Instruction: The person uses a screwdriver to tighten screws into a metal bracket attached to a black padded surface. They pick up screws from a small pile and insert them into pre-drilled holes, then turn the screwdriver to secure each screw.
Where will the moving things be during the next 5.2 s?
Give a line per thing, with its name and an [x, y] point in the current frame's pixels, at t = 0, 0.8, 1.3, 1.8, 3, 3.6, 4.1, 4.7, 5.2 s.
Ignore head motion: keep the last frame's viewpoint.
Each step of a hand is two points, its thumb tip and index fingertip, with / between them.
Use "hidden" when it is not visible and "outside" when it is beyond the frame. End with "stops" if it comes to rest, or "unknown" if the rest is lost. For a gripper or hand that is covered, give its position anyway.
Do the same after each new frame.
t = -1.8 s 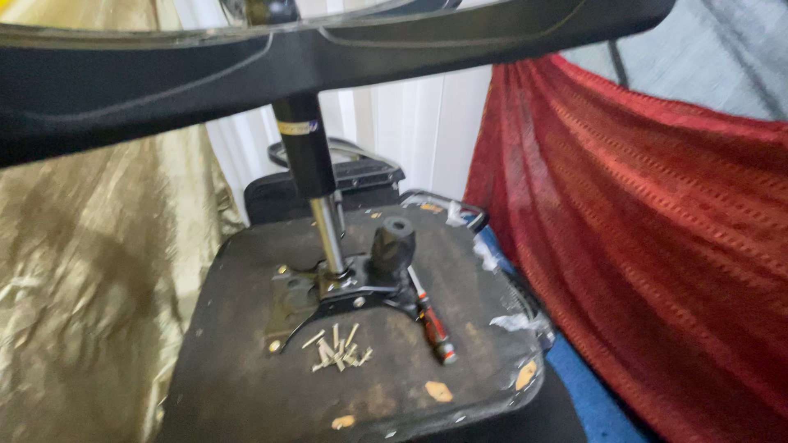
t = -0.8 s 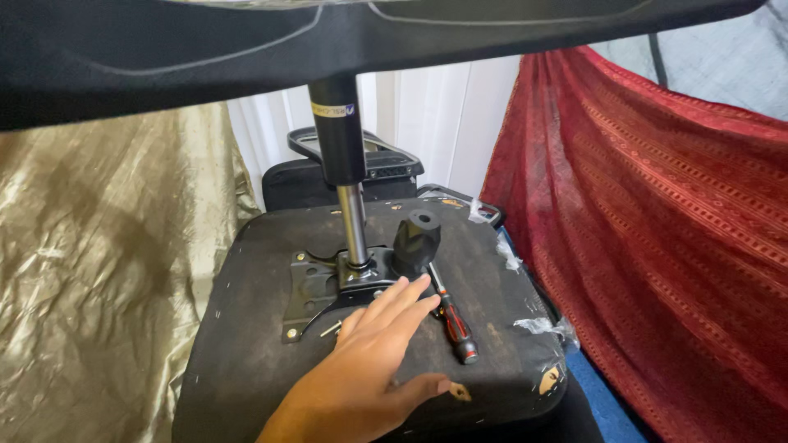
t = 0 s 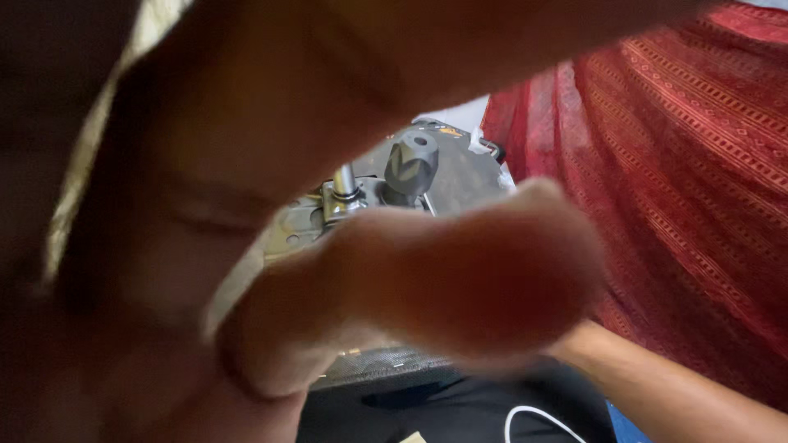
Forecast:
red and black screwdriver: [428, 206] [428, 206] [428, 206] [431, 241] [512, 174] [480, 184] [477, 178] [483, 170] [489, 174]
left hand: [464, 2]/[429, 23] [247, 126]/[314, 108] [366, 304]/[330, 241] [366, 300]/[331, 250] [439, 266]/[437, 234] [437, 256]/[436, 241] stops
right hand: [425, 332]/[421, 326] [405, 313]/[398, 306] [426, 285]/[418, 257] [437, 278]/[426, 257] [513, 159]/[567, 124] [485, 157]/[515, 104] [478, 155]/[511, 100] [484, 154]/[517, 99] [478, 158]/[511, 97]

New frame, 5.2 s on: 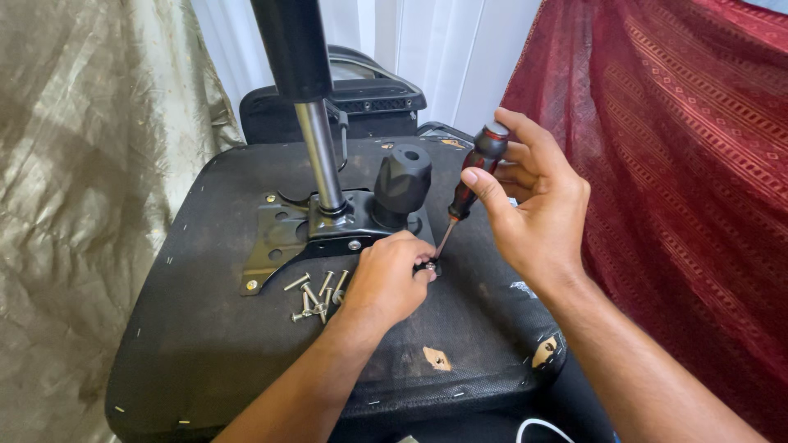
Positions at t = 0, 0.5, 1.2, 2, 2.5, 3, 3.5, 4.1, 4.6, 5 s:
left hand: [430, 272]/[433, 255] [402, 280]/[417, 242] [436, 262]/[443, 246] [430, 263]/[437, 231] [432, 262]/[439, 228] [438, 262]/[440, 230] [428, 261]/[441, 242] [432, 263]/[436, 232] stops
right hand: [465, 173]/[499, 112] [469, 170]/[498, 111] [467, 165]/[498, 125] [479, 163]/[492, 127] [463, 161]/[466, 121] [472, 164]/[472, 128] [470, 166]/[471, 127] [471, 170]/[469, 123] [465, 166]/[477, 139] [475, 168]/[484, 138]

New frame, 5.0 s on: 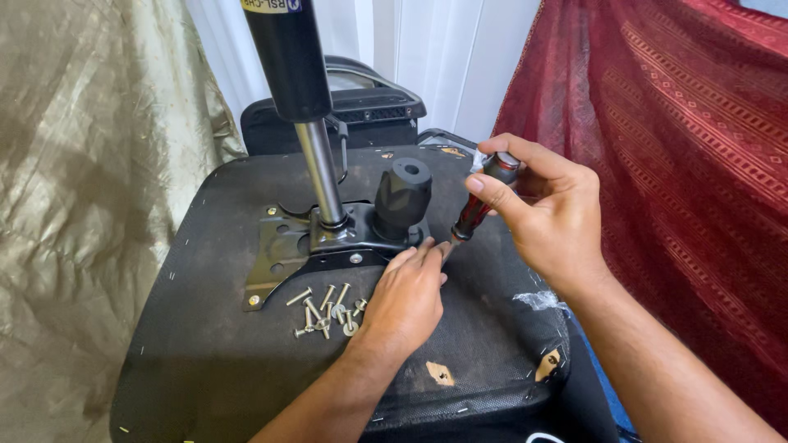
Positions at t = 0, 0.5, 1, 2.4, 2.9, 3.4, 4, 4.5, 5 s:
right hand: [474, 181]/[482, 151] [477, 182]/[479, 146] [476, 193]/[469, 141] [483, 172]/[492, 138] [486, 173]/[480, 127] [461, 188]/[473, 143] [461, 190]/[474, 140] [492, 183]/[489, 138] [480, 180]/[491, 134]

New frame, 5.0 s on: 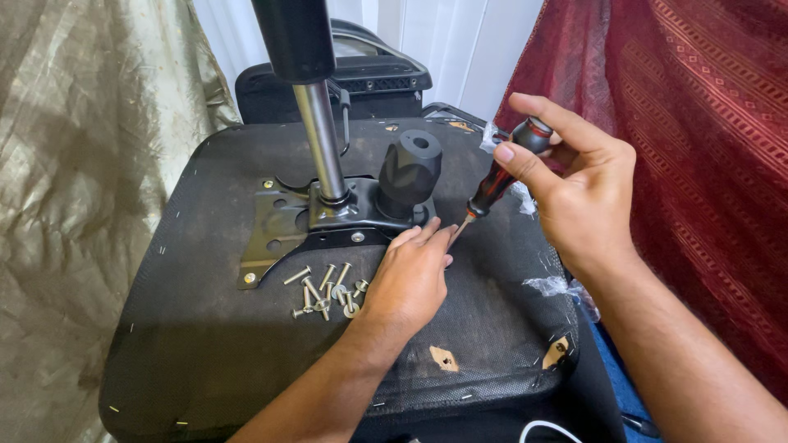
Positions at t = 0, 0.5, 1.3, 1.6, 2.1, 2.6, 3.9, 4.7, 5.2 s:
red and black screwdriver: [490, 188] [479, 187] [471, 184] [475, 185] [471, 179] [502, 190] stops
left hand: [445, 254]/[450, 228] [443, 256]/[451, 231] [443, 254]/[449, 230] [445, 255]/[451, 237] [446, 255]/[450, 236] [445, 258]/[450, 232] [442, 257]/[447, 220] [444, 258]/[447, 209] [448, 251]/[450, 218]
right hand: [498, 156]/[513, 104] [494, 156]/[495, 99] [482, 144]/[481, 95] [473, 141]/[495, 101] [484, 143]/[484, 95] [516, 155]/[531, 120] [522, 152]/[522, 114] [522, 145]/[520, 120] [546, 138]/[521, 112]

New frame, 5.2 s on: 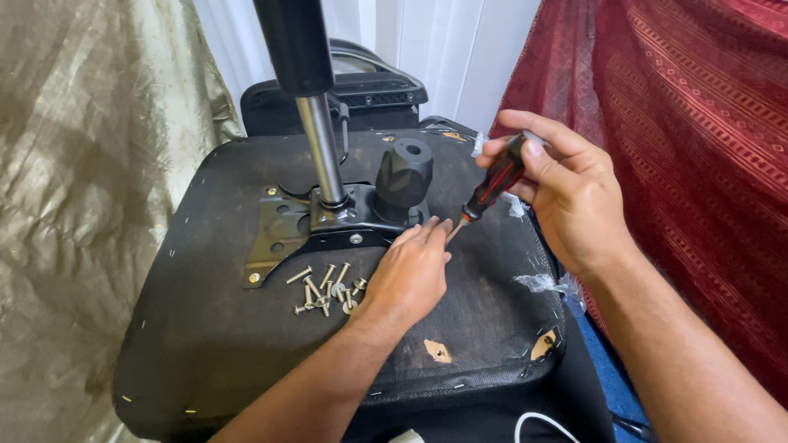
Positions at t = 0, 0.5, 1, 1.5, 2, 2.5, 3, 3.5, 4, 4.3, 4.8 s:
right hand: [529, 144]/[507, 121] [520, 142]/[518, 123] [545, 139]/[518, 114] [520, 151]/[517, 127] [538, 141]/[524, 121] [520, 145]/[520, 126] [528, 135]/[518, 118] [525, 149]/[513, 123] [516, 146]/[522, 132] [518, 149]/[525, 120] [549, 140]/[530, 121]

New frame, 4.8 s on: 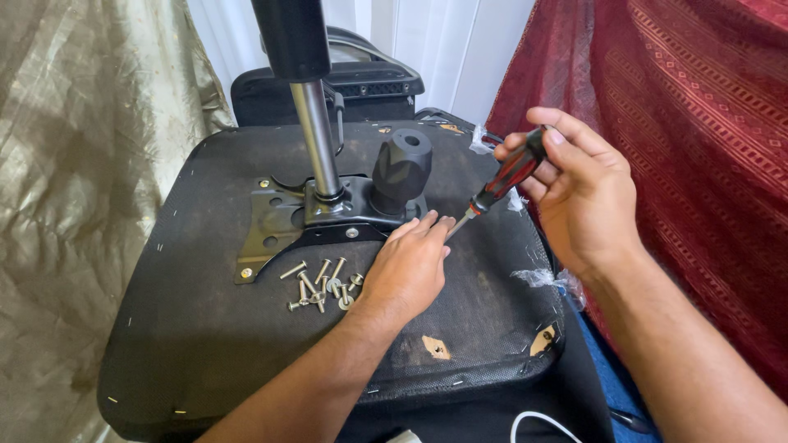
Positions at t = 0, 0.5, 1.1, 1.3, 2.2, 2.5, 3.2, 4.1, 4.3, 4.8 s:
right hand: [552, 133]/[533, 114] [539, 138]/[524, 109] [541, 132]/[540, 118] [542, 130]/[537, 109] [520, 141]/[522, 118] [537, 138]/[522, 105] [575, 133]/[554, 112] [550, 136]/[545, 127] [555, 137]/[546, 125] [563, 137]/[551, 132]

